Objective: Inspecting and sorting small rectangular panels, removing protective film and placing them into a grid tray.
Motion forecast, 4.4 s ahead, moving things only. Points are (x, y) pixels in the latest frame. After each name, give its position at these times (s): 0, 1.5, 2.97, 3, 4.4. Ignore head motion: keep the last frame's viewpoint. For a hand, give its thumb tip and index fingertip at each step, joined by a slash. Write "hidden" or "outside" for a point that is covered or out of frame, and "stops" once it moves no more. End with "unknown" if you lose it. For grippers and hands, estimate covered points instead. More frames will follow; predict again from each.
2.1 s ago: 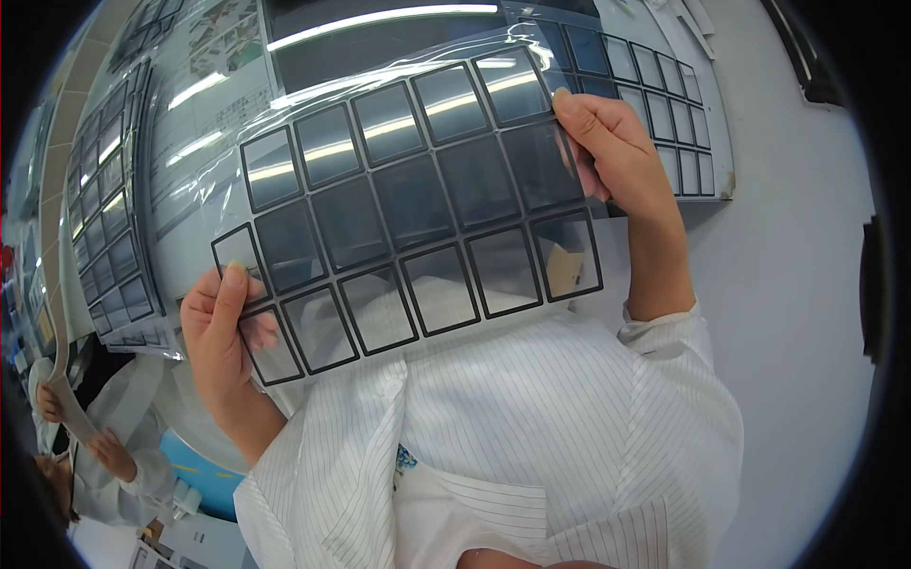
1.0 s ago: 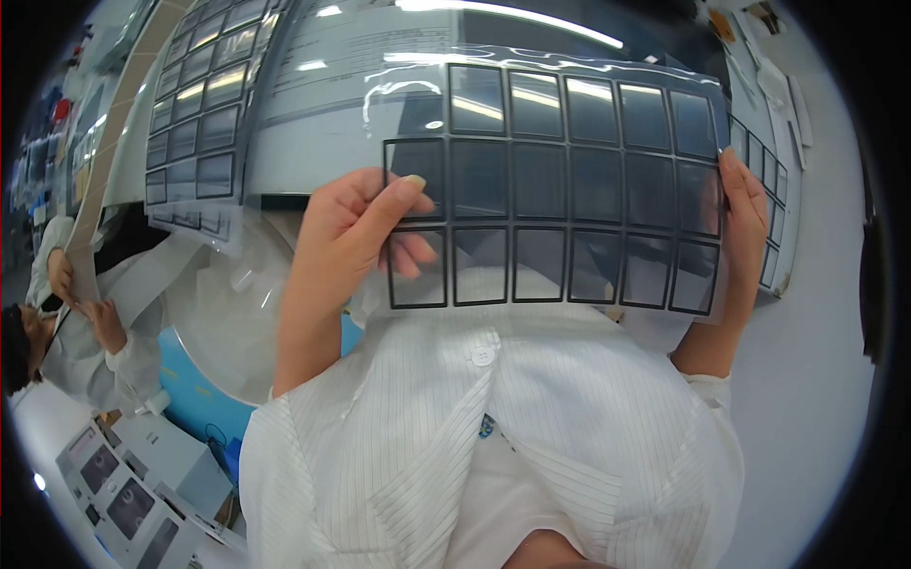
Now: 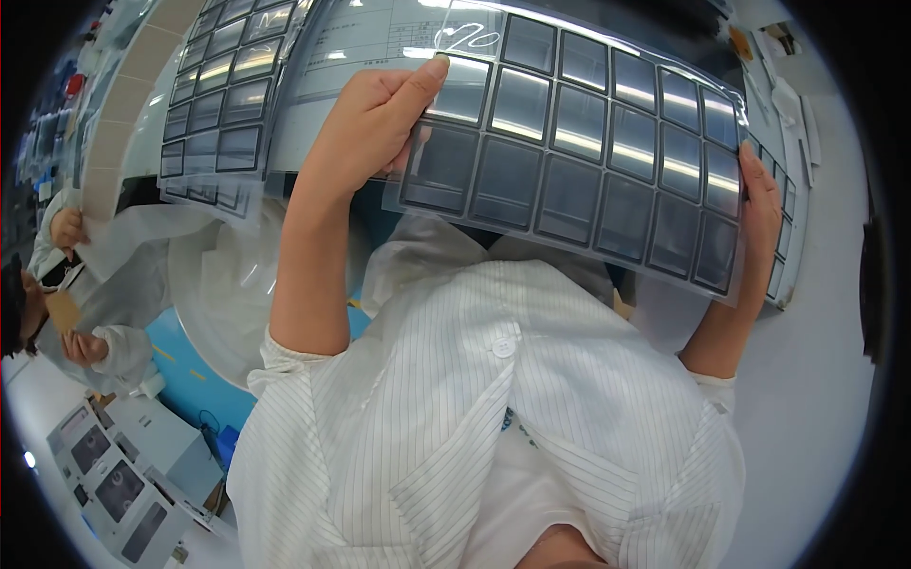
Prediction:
clear film sheet of black-framed panels: (598, 135) (598, 141) (533, 146) (534, 146) (546, 148)
small black-framed rectangular panel: (623, 218) (610, 216) (497, 210) (497, 209) hidden
small black-framed rectangular panel: (720, 118) (719, 120) (657, 114) stops
left hand: (446, 62)/(410, 126) (428, 61)/(407, 117) (514, 308)/(509, 306) (518, 285)/(518, 288) (511, 215)/(536, 221)
right hand: (747, 152)/(725, 150) (737, 145)/(716, 155) (627, 198)/(639, 181) (614, 213)/(627, 187) unknown

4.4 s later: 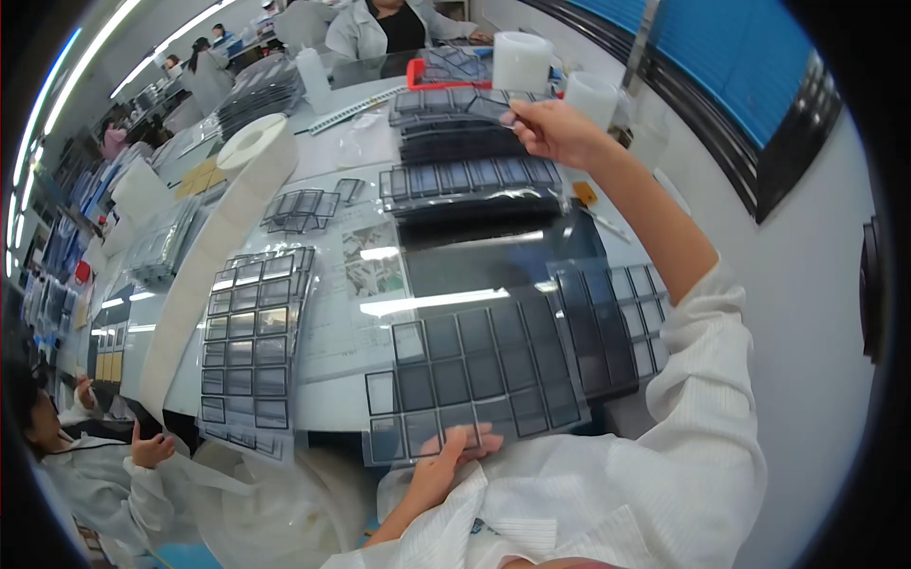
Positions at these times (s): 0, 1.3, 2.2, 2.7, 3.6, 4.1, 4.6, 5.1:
left hand: (460, 430)/(482, 426) (326, 445)/(391, 443) (358, 415)/(371, 434) (340, 407)/(331, 426) (525, 293)/(510, 302) (521, 296)/(507, 301) (522, 288)/(513, 296) (517, 288)/(523, 290)
right hand: (510, 106)/(505, 126) (586, 340)/(594, 350) (566, 298)/(562, 291) (542, 302)/(542, 313) (540, 322)/(545, 325) (540, 317)/(549, 323) (541, 321)/(551, 317) (537, 323)/(516, 294)

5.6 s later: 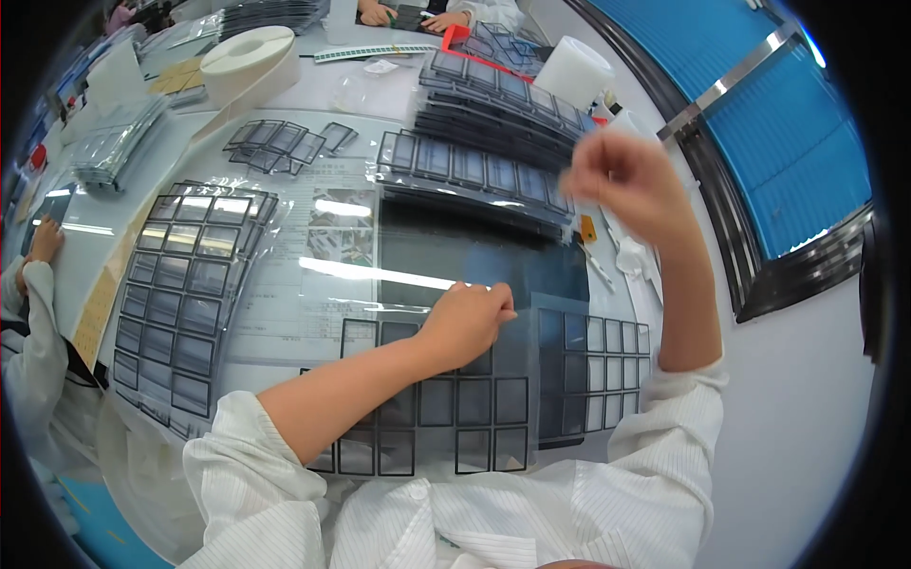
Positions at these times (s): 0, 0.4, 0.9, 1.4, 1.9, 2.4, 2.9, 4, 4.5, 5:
clear film sheet of black-framed panels: (420, 403) (428, 405) (423, 405) (421, 392) (412, 395) (417, 397) (427, 404) (435, 399) (596, 372) (600, 373)
small black-framed rectangular panel: (572, 185) (509, 33) hidden hidden hidden hidden hidden hidden hidden hidden
left hand: (507, 309)/(499, 312) (508, 324)/(504, 319) (499, 324)/(502, 316) (511, 305)/(504, 303) (433, 242)/(443, 238) (284, 429)/(302, 454) (292, 440)/(308, 465) (282, 430)/(294, 451) (513, 413)/(492, 427) (539, 411)/(508, 424)
right hand: (568, 187)/(581, 174) (507, 20)/(507, 24) (536, 48)/(518, 58) (530, 377)/(532, 390) (519, 380)/(522, 392) (525, 377)/(526, 394) (540, 370)/(542, 392) (520, 397)/(527, 407) (670, 347)/(659, 350) (662, 354)/(651, 358)

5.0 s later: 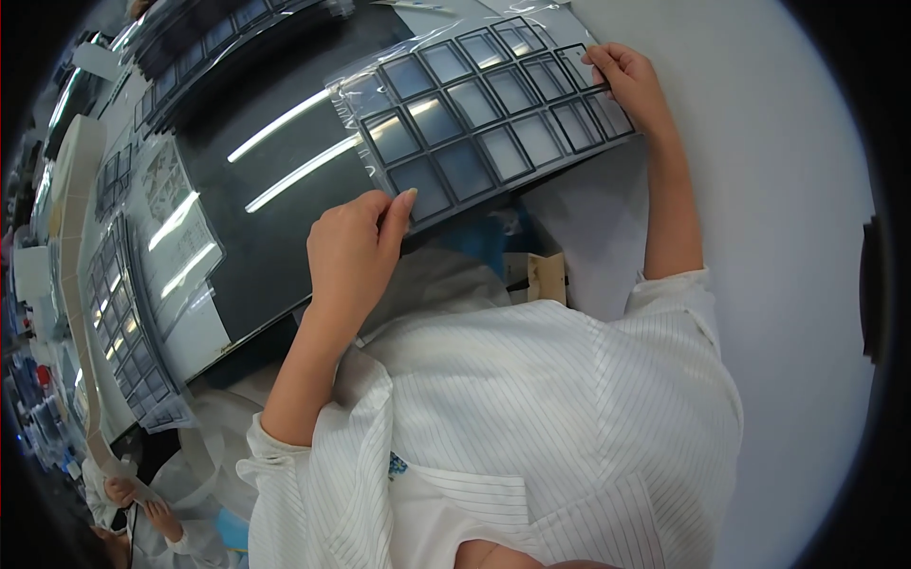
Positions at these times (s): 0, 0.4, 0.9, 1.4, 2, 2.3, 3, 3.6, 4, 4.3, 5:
clear film sheet of black-framed panels: (491, 105) (486, 104) (485, 107) (484, 104) (486, 110) (494, 106) (501, 65) (315, 263) (320, 256) (318, 256) (302, 272)
clear film sheet of black-framed panels: (520, 121) (520, 121) (520, 121) (520, 121) (477, 112) (478, 111) (470, 82) (305, 272) (301, 274) (291, 284) hidden
slim white utility knife: (424, 9) (424, 9) (424, 9) (424, 9) (424, 9) (424, 9) (424, 9) (424, 9) (422, 7) outside (249, 339)
left hand: (410, 197)/(390, 232) (405, 205)/(381, 241) (410, 208)/(383, 236) (410, 210)/(381, 233) (409, 182)/(387, 180) (409, 177)/(382, 169) (408, 162)/(356, 128) (240, 344)/(242, 347) (260, 352)/(270, 351) (265, 353)/(275, 347) (259, 356)/(282, 350)
right hand: (591, 50)/(584, 62) (583, 51)/(575, 63) (577, 55)/(576, 67) (587, 54)/(595, 56) (558, 33)/(578, 44) (575, 30)/(586, 43) (630, 4)/(633, 15) (381, 125)/(416, 125) (427, 4)/(434, 4) (428, 2)/outside (263, 336)/(243, 343)

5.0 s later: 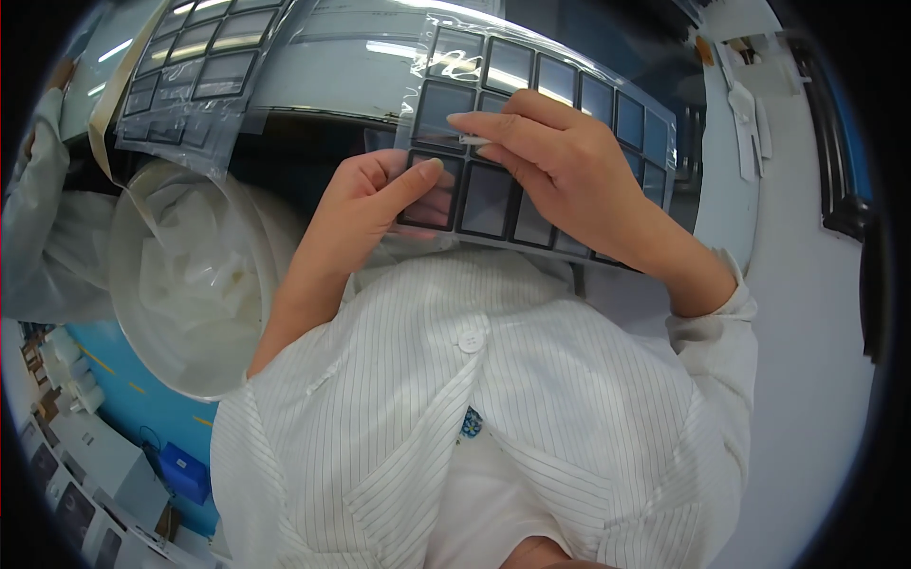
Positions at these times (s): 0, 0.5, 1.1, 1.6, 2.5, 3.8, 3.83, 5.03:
clear film sheet of black-framed panels: (538, 142) (530, 140) (536, 143) (515, 136) (530, 140) (562, 120) (562, 120) (531, 124)
slim white utility knife: (475, 139) (446, 152) (429, 156) (472, 155) (585, 190) (652, 196) (643, 202) (653, 239)
narrow strip of black-framed panels: hidden hidden hidden hidden hidden (559, 254) (568, 259) (523, 158)
left hand: (435, 164)/(448, 181) (434, 167)/(446, 181) (441, 168)/(450, 187) (423, 161)/(433, 184) (413, 159)/(420, 174) (549, 250)/(540, 255) (551, 262)/(541, 262) (387, 122)/(393, 147)
right hand: (497, 153)/(470, 135) (469, 156)/(443, 143) (471, 161)/(445, 147) (508, 165)/(482, 153) (606, 199)/(591, 186) (610, 248)/(609, 180) (606, 261)/(601, 188) (632, 241)/(634, 250)

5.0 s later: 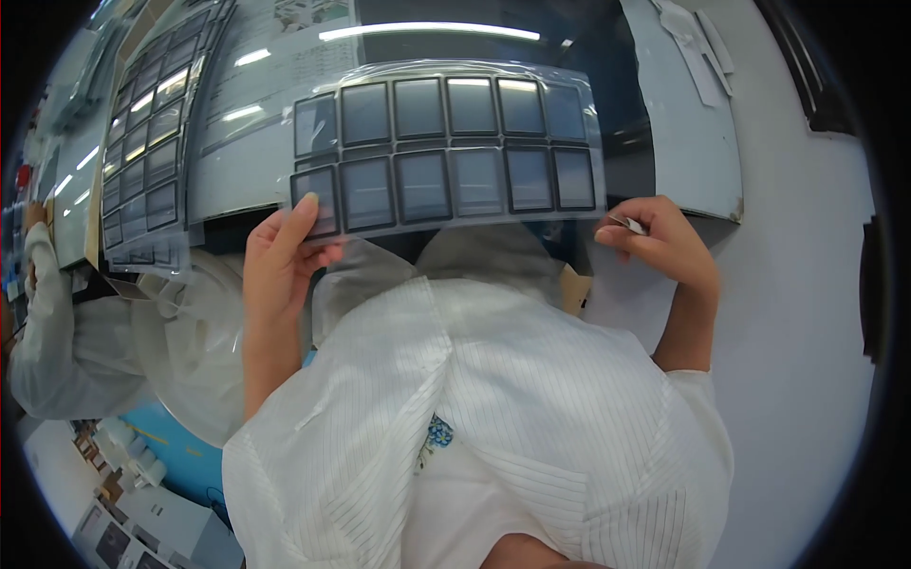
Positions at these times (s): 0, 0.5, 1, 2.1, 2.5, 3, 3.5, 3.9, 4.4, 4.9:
clear film sheet of black-framed panels: (446, 147) (468, 164) (478, 174) (414, 220) (414, 217) (418, 225) (422, 225) (408, 217) (407, 217) (420, 216)
slim white utility knife: (628, 223) (626, 233) (650, 238) (323, 222) (304, 221) (292, 226) (311, 219) (339, 221) (427, 216) (544, 213)
narrow strip of black-framed panels: (448, 186) (450, 218) (459, 231) (411, 277) (411, 279) (411, 283) (417, 279) (409, 279) (408, 273) (422, 263)
left hand: (300, 203)/(317, 222) (314, 222)/(300, 223) (319, 221)/(303, 147) (311, 257)/(297, 175) (312, 260)/(302, 177) (315, 255)/(302, 177) (314, 253)/(304, 176) (308, 254)/(297, 175) (305, 255)/(298, 175) (302, 250)/(292, 175)
right hand: (602, 234)/(611, 241) (611, 198)/(618, 208) (620, 215)/(628, 214) (362, 217)/(319, 212) (333, 219)/(301, 218) (316, 218)/(301, 212) (331, 214)/(320, 209) (365, 217)/(342, 210) (455, 215)/(426, 209) (565, 215)/(548, 206)

